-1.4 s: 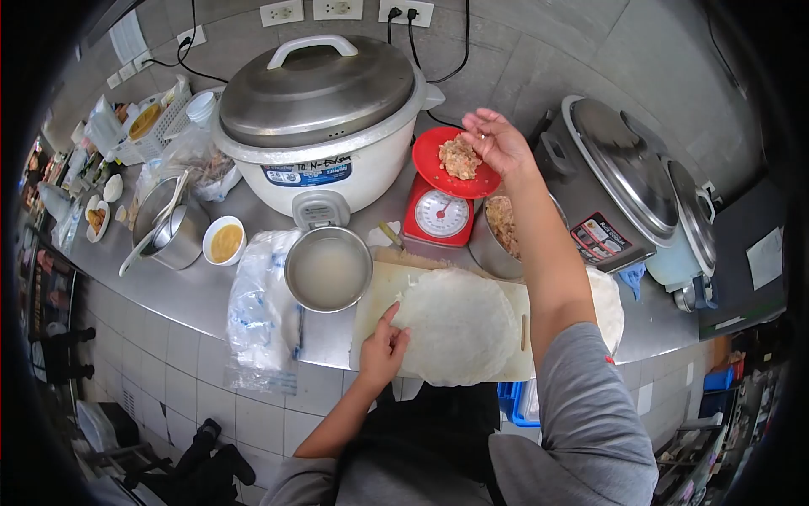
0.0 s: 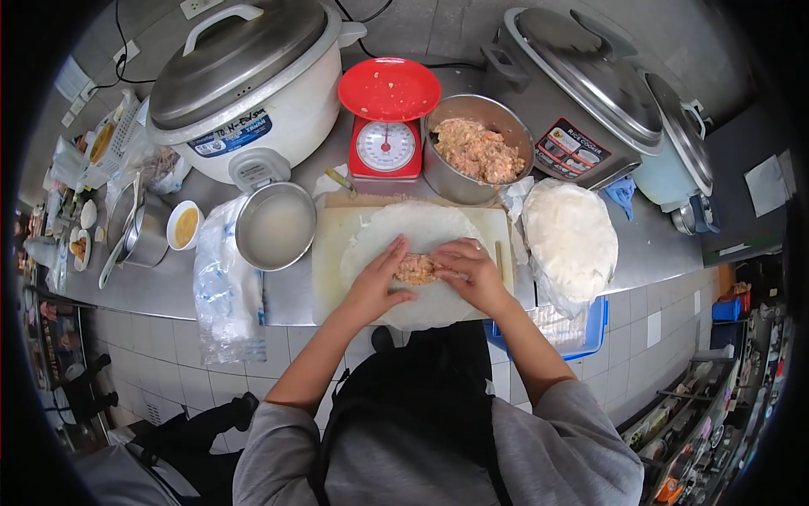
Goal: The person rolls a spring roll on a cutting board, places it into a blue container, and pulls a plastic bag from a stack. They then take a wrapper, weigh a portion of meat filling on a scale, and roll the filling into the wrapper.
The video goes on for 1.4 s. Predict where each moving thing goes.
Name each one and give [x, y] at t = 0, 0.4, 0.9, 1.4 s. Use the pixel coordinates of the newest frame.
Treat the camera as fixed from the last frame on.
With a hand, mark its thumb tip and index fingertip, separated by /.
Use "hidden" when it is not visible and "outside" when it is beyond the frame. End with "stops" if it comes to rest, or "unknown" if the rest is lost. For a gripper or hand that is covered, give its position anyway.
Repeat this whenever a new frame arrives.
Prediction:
portion of minced meat filling: [416, 269] [417, 268] [439, 268] [437, 265]
left hand: [411, 285]/[413, 251] [406, 286]/[407, 260] [431, 286]/[440, 254] [440, 279]/[447, 258]
right hand: [440, 276]/[434, 264] [438, 276]/[431, 269] [457, 277]/[455, 258] [466, 267]/[463, 252]

